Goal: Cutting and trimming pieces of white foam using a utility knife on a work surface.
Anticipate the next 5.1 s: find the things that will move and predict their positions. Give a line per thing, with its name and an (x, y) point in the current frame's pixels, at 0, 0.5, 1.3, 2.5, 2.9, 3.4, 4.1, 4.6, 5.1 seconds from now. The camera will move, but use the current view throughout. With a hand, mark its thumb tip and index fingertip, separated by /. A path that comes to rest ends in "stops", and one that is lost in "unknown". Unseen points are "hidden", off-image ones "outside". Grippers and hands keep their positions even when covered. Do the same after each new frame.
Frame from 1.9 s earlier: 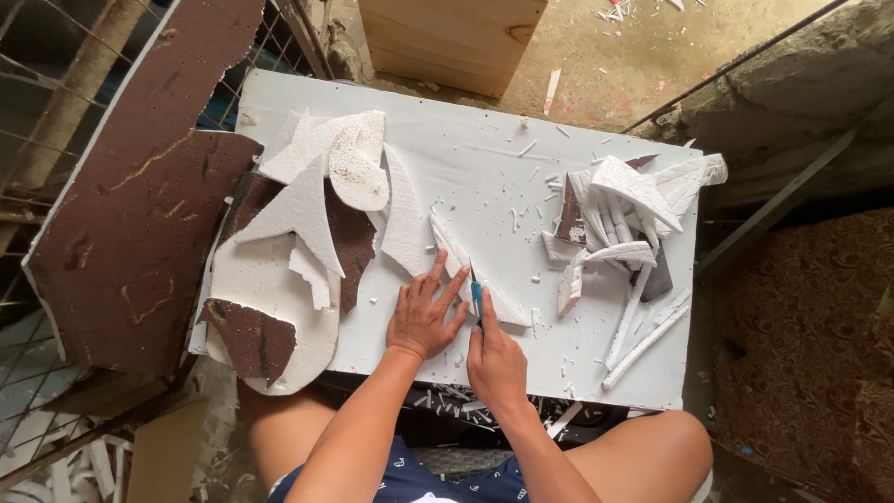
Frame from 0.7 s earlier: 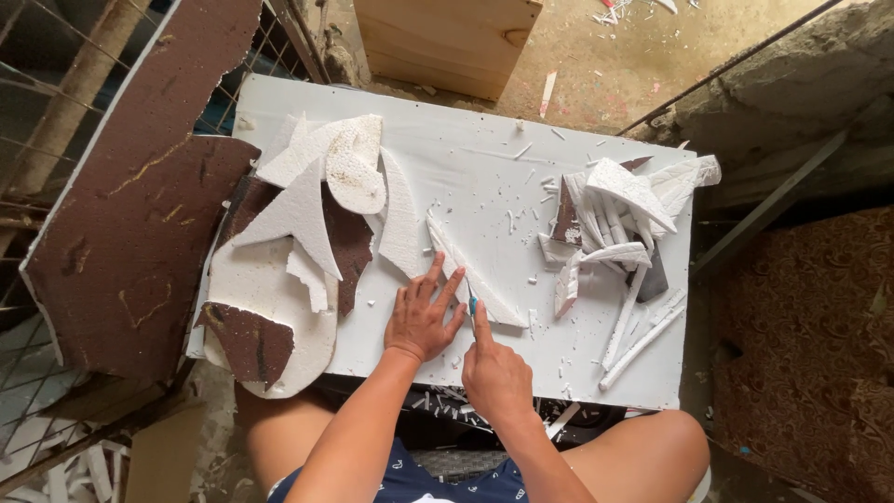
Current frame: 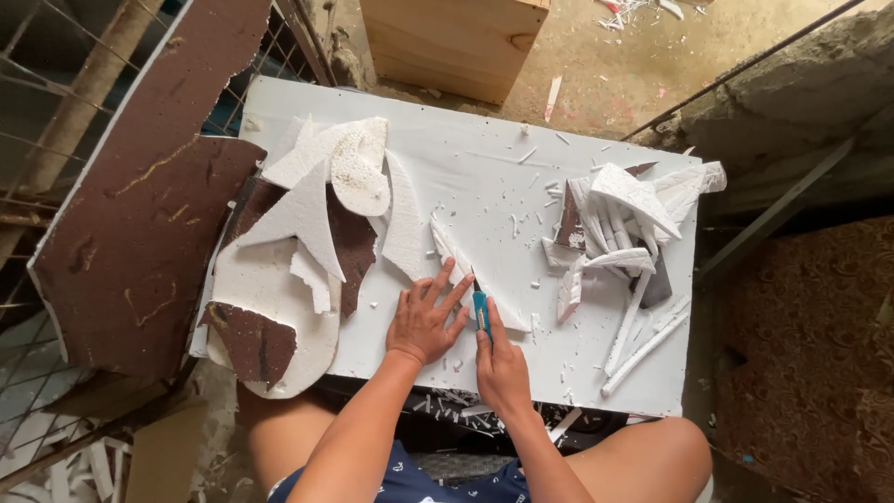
blue utility knife: (481, 305) (477, 302) (497, 311) (515, 300) (492, 321) (489, 315) (486, 321) (489, 335) (494, 324)
left hand: (465, 308)/(472, 275) (465, 310)/(473, 276) (466, 312)/(469, 275) (466, 311)/(479, 287) (468, 310)/(482, 286) (468, 309)/(481, 284) (467, 309)/(480, 284) (467, 308)/(480, 283) (465, 305)/(486, 290)
right hand: (480, 336)/(489, 298) (475, 332)/(481, 294) (496, 342)/(506, 304) (513, 333)/(523, 296) (492, 359)/(501, 315) (487, 360)/(498, 315) (483, 369)/(494, 319) (488, 384)/(497, 333) (492, 354)/(504, 317)

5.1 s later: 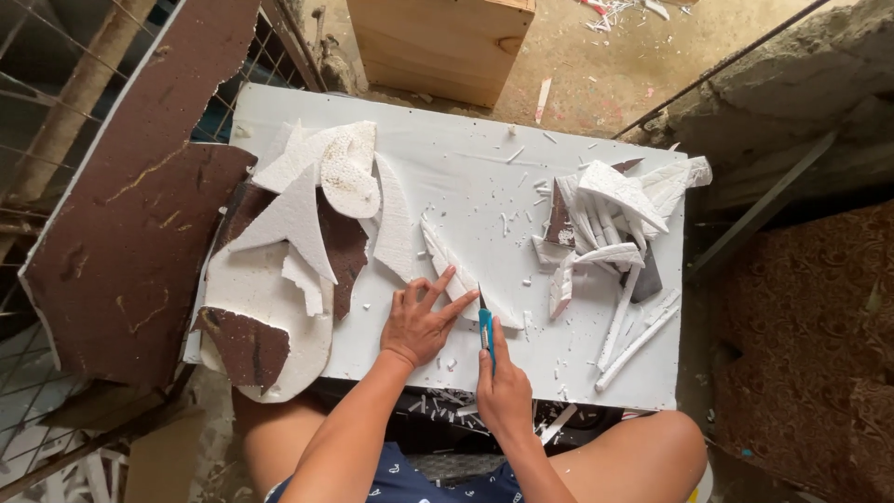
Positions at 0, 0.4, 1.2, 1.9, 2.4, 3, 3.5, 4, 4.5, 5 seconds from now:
blue utility knife: (486, 326) (485, 323) (483, 330) (510, 331) (751, 39) (504, 315) (499, 249) (504, 309) (573, 351) (575, 321)
leaf-shaped scored white foam piece: (460, 281) (459, 281) (458, 280) (460, 280) (461, 286) (459, 282) (459, 280) (454, 274) (524, 293) (498, 310)
left hand: (456, 307)/(476, 292) (456, 308)/(477, 292) (458, 308)/(473, 288) (457, 309)/(474, 287) (457, 313)/(472, 293) (457, 312)/(469, 288) (460, 311)/(459, 288) (459, 312)/(457, 289) (465, 312)/(462, 273) (444, 317)/(465, 274)
right hand: (484, 355)/(495, 318) (482, 354)/(494, 316) (485, 361)/(494, 322) (505, 360)/(522, 323) (723, 87)/(775, 15) (491, 332)/(499, 316) (485, 275)/(496, 261) (483, 333)/(506, 312) (544, 358)/(559, 353) (553, 340)/(562, 322)

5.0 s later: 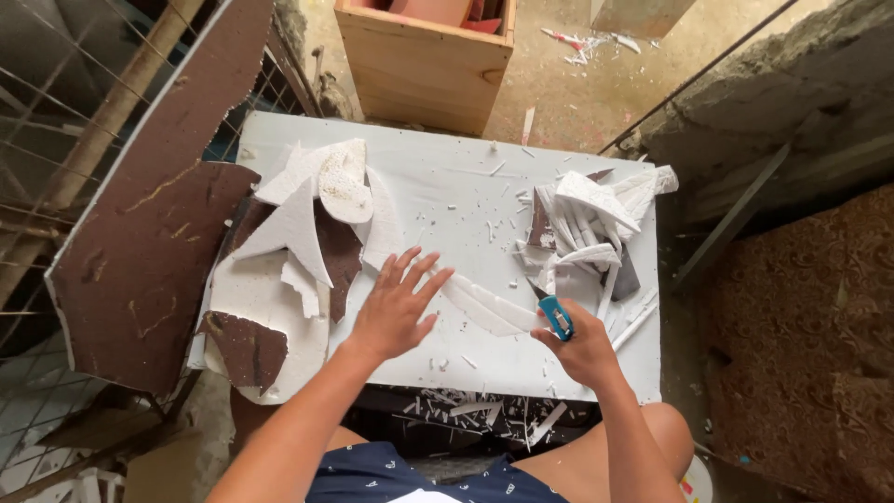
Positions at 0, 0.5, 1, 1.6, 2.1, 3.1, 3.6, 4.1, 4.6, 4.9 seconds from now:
blue utility knife: (555, 314) (509, 301) (495, 313) (491, 312) (462, 319) (452, 313) (451, 314) (459, 338) (457, 314) (457, 316)
leaf-shaped scored white foam piece: (483, 307) (452, 273) (455, 255) stops
left hand: (432, 316)/(451, 273) (439, 317)/(425, 300) (439, 313)/(440, 296) (442, 309)/(439, 299) (439, 308)/(438, 290) (440, 308)/(443, 287) stops
right hand: (535, 333)/(542, 316) (477, 314)/(493, 322) (486, 329)/(481, 326) (486, 337)/(498, 304) (461, 342)/(468, 303) (452, 345)/(461, 306) (452, 345)/(460, 306) (459, 364)/(464, 323) (457, 337)/(463, 301) (457, 339)/(462, 303)

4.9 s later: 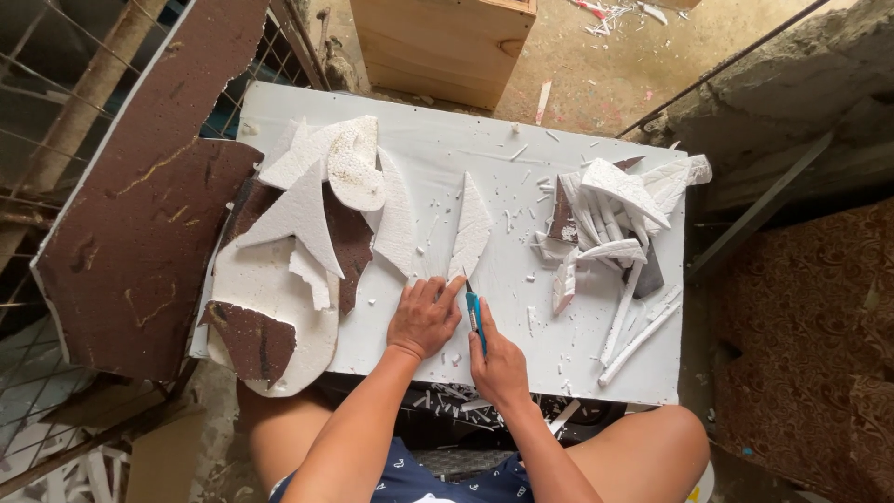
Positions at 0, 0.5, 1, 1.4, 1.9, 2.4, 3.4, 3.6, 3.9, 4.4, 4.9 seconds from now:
left hand: (454, 303)/(462, 279) (455, 302)/(460, 282) (455, 301)/(459, 282) (456, 302)/(458, 285) (454, 303)/(461, 284) (454, 300)/(461, 279) (455, 300)/(460, 280) (457, 303)/(462, 282) (463, 307)/(462, 294) (461, 301)/(462, 289) (465, 302)/(456, 302)

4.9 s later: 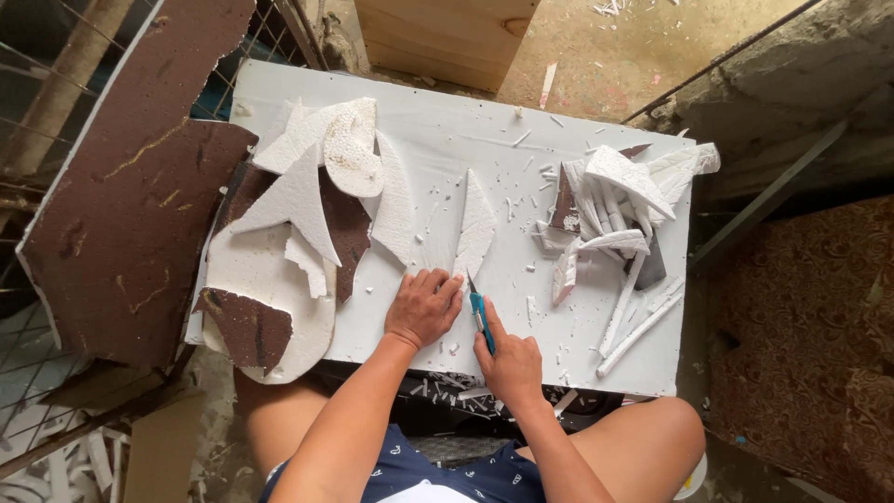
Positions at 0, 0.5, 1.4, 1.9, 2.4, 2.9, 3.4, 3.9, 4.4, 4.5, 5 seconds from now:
blue utility knife: (479, 310) (484, 315) (495, 311) (501, 282) (498, 285) (492, 284) (491, 279) (490, 281) (495, 298) (500, 306) (495, 272)
left hand: (463, 292)/(454, 292) (461, 293)/(454, 290) (459, 294)/(455, 286) (459, 300)/(453, 290) (461, 281)/(475, 254) (461, 282)/(478, 254) (462, 284)/(479, 254) (461, 283)/(476, 249) (462, 284)/(475, 249) (462, 284)/(476, 250) (460, 286)/(482, 255)
right hand: (479, 337)/(484, 298) (482, 340)/(487, 303) (492, 338)/(499, 302) (499, 306)/(507, 282) (494, 310)/(504, 279) (490, 308)/(494, 277) (489, 303)/(494, 272) (491, 307)/(494, 274) (497, 324)/(499, 289) (501, 333)/(503, 297) (499, 299)/(503, 270)

